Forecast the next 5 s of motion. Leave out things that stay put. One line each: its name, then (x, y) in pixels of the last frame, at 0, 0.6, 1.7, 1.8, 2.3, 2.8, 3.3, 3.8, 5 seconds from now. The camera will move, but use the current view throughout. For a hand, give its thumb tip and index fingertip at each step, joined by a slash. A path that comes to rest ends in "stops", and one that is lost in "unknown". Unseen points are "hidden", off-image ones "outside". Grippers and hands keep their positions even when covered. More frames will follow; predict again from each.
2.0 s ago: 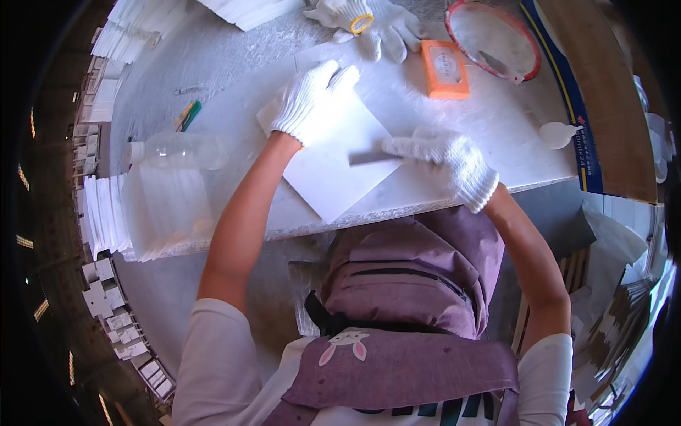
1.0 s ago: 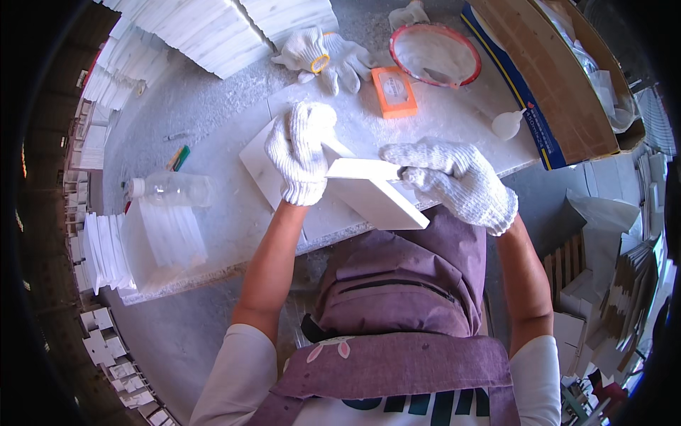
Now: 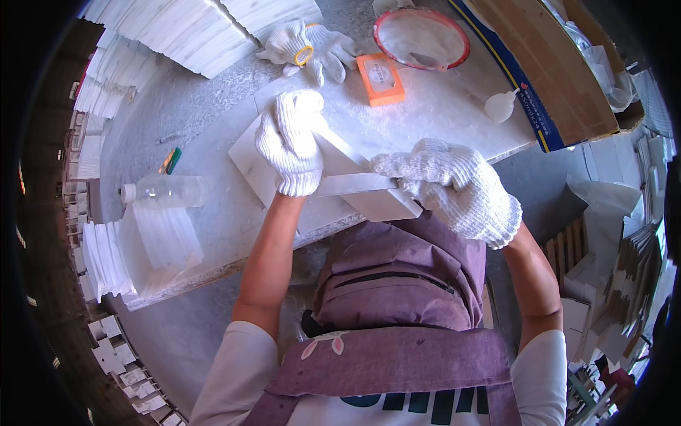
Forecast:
long silver utility blade: (356, 183) (371, 191) (381, 217) (384, 198) (384, 205) (374, 198) (354, 169) (371, 202) (406, 171)
left hand: (283, 103)/(302, 96) (290, 102)/(306, 93) (299, 93)/(312, 88) (288, 97)/(306, 92) (296, 102)/(306, 90) (296, 100)/(306, 89) (298, 95)/(310, 87) (296, 99)/(304, 89) (286, 115)/(296, 101)
right hand: (426, 193)/(383, 170) (437, 201)/(397, 178) (445, 223)/(412, 206) (444, 213)/(418, 197) (448, 211)/(413, 196) (437, 206)/(402, 187) (422, 184)/(381, 162) (437, 210)/(407, 198) (406, 217)/(404, 183)

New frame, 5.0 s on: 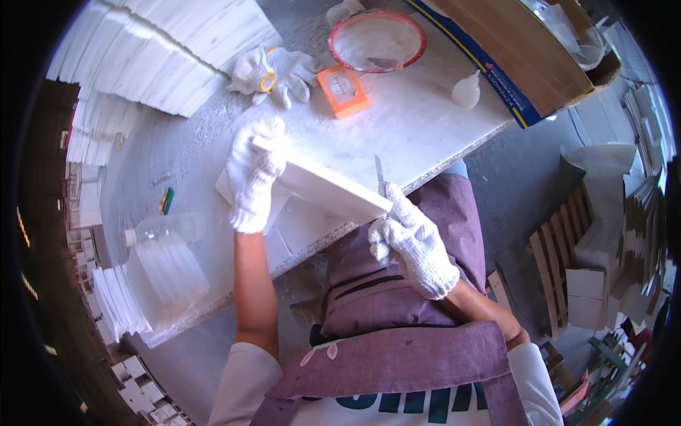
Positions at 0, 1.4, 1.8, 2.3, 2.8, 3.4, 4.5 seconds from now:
white square marble tile: (319, 186) (264, 196) (278, 201) stops
long silver utility blade: (380, 176) (372, 139) (368, 155) (350, 167) (376, 175) (392, 182) (396, 176)
rust-stained utility blade: (382, 62) (382, 62) (382, 62) (382, 62) (387, 63) (401, 171) (383, 188)
left hand: (256, 144)/(264, 128) (297, 234)/(277, 224) (331, 251)/(307, 218) (362, 204)/(356, 184) (364, 206)/(362, 192) (388, 199)/(385, 198) (381, 204)/(377, 199)
right hand: (386, 221)/(382, 188) (396, 176)/(377, 148) (384, 192)/(384, 153) (372, 208)/(377, 156) (409, 70)/(411, 54) (425, 185)/(421, 166) (396, 216)/(394, 192)

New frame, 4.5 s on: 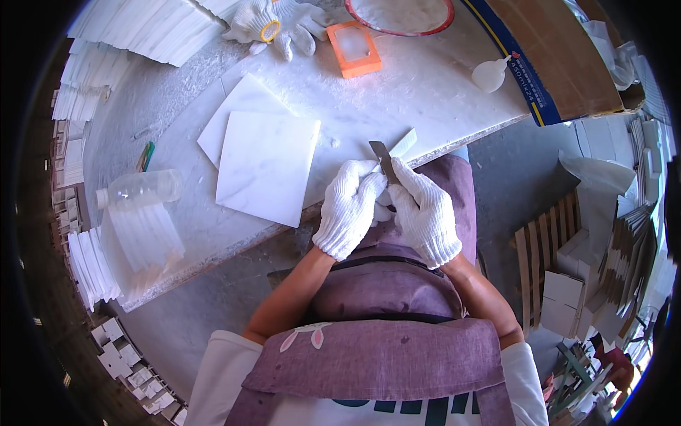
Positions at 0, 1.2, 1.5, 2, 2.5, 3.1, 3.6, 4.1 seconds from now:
rust-stained utility blade: (383, 160) (379, 163) (374, 163) (385, 160) (415, 151) (418, 146) (386, 170) (411, 145)
right hand: (394, 192)/(395, 166) (406, 183)/(401, 161) (401, 191)/(398, 165) (402, 188)/(396, 165) (424, 181)/(422, 155) (428, 177)/(424, 150) (412, 194)/(408, 167) (414, 176)/(414, 153)

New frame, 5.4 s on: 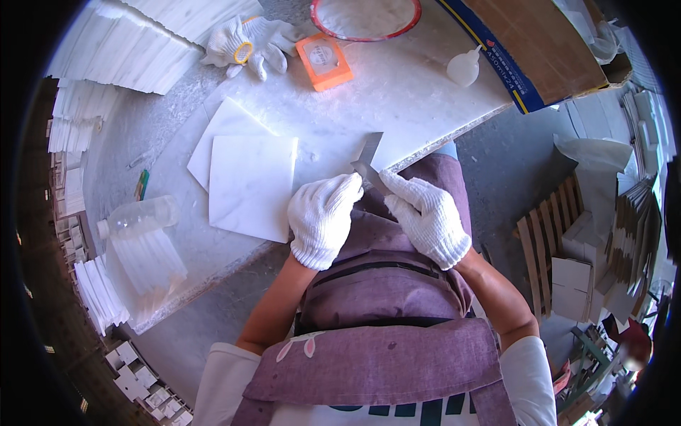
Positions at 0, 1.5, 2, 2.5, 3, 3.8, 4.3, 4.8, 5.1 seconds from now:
long silver utility blade: (368, 152) (366, 154) (366, 154) (364, 157) (364, 156) (407, 137) (427, 132) (410, 187) (425, 179)
rust-stained utility blade: (369, 176) (359, 179) (361, 172) (385, 143) (369, 159) (372, 187) (340, 77) (318, 12) (316, 11)
left hand: (351, 192)/(355, 178) (348, 194)/(353, 178) (350, 194)/(351, 180) (351, 192)/(349, 181) (351, 192)/(349, 181) (359, 191)/(349, 177) (324, 142)/(319, 125) (306, 6)/(298, 6) (263, 23)/outside
right hand: (393, 197)/(386, 171) (389, 191)/(380, 170) (391, 188)/(380, 166) (402, 166)/(390, 146) (393, 182)/(383, 166) (418, 164)/(429, 134) (442, 156)/(444, 131) (418, 214)/(430, 178) (425, 210)/(438, 174)

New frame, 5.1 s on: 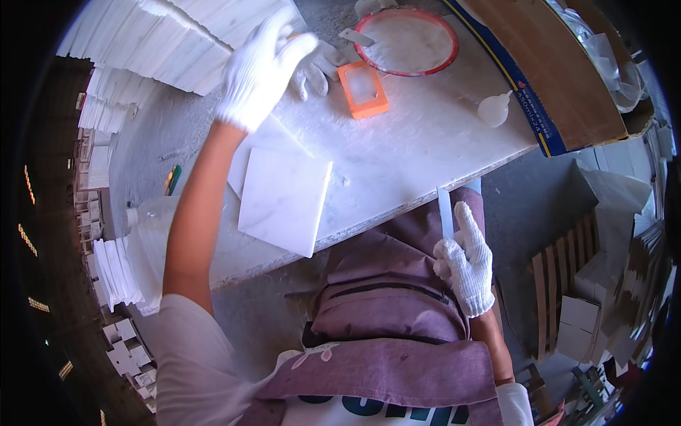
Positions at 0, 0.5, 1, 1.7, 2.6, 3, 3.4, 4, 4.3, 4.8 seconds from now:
white square marble tile: (284, 200) (284, 200) (286, 199) (287, 205) (285, 189) (289, 192) (290, 191) (302, 187) stops
long silver utility blade: (446, 213) (392, 227) (313, 230) (326, 214) (427, 40) (426, 55) stops
orange sanding block: (363, 89) (363, 89) (363, 89) (363, 89) (363, 89) (363, 89) (357, 84) (332, 145) (331, 140) (346, 169)
left hand: (306, 48)/(289, 19) (347, 247)/(346, 213) (266, 192)/(248, 170) (261, 207)/(244, 187) (262, 193)/(255, 199) (288, 197)/(272, 177) (283, 191)/(270, 172) (289, 189)/(272, 168) stops
right hand: (443, 243)/(459, 209) (391, 251)/(385, 240) (326, 245)/(323, 236) (333, 234)/(336, 224) (447, 48)/(444, 34) (397, 103)/(395, 66) (354, 111)/(362, 77) (339, 161)/(349, 135) (337, 159)/(349, 135) (346, 178)/(358, 152)

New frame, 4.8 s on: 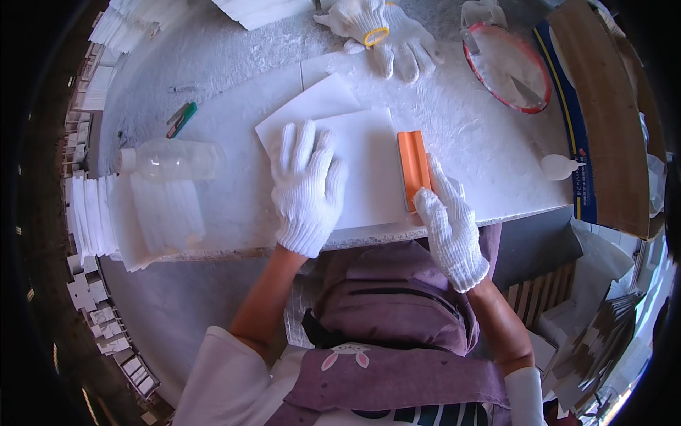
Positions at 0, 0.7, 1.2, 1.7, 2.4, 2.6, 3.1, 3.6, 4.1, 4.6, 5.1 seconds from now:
orange sanding block: (415, 169) (479, 130) (477, 116) stops
clear plastic bottle: (172, 160) (172, 160) (172, 160) (172, 160) (169, 158) (164, 151) (303, 149) (331, 138) (327, 141) (317, 135) (171, 152)
left hand: (339, 165)/(327, 136) (327, 159)/(321, 137) (381, 270)/(382, 264) (303, 230)/(303, 233) (213, 143)/(175, 165) (204, 135)/(164, 163) (285, 165)/(267, 120) (294, 155)/(297, 108) (287, 155)/(292, 109) (298, 163)/(277, 113) (207, 145)/(168, 154)
right hand: (420, 183)/(430, 155) (480, 156)/(502, 121) (393, 153)/(396, 114) (448, 168)/(455, 138) (459, 163)/(461, 140) (475, 164)/(484, 142) (473, 171)/(479, 150) (473, 171)/(478, 152) (471, 171)/(477, 151) (463, 136)/(472, 99) (376, 29)/(394, 15)

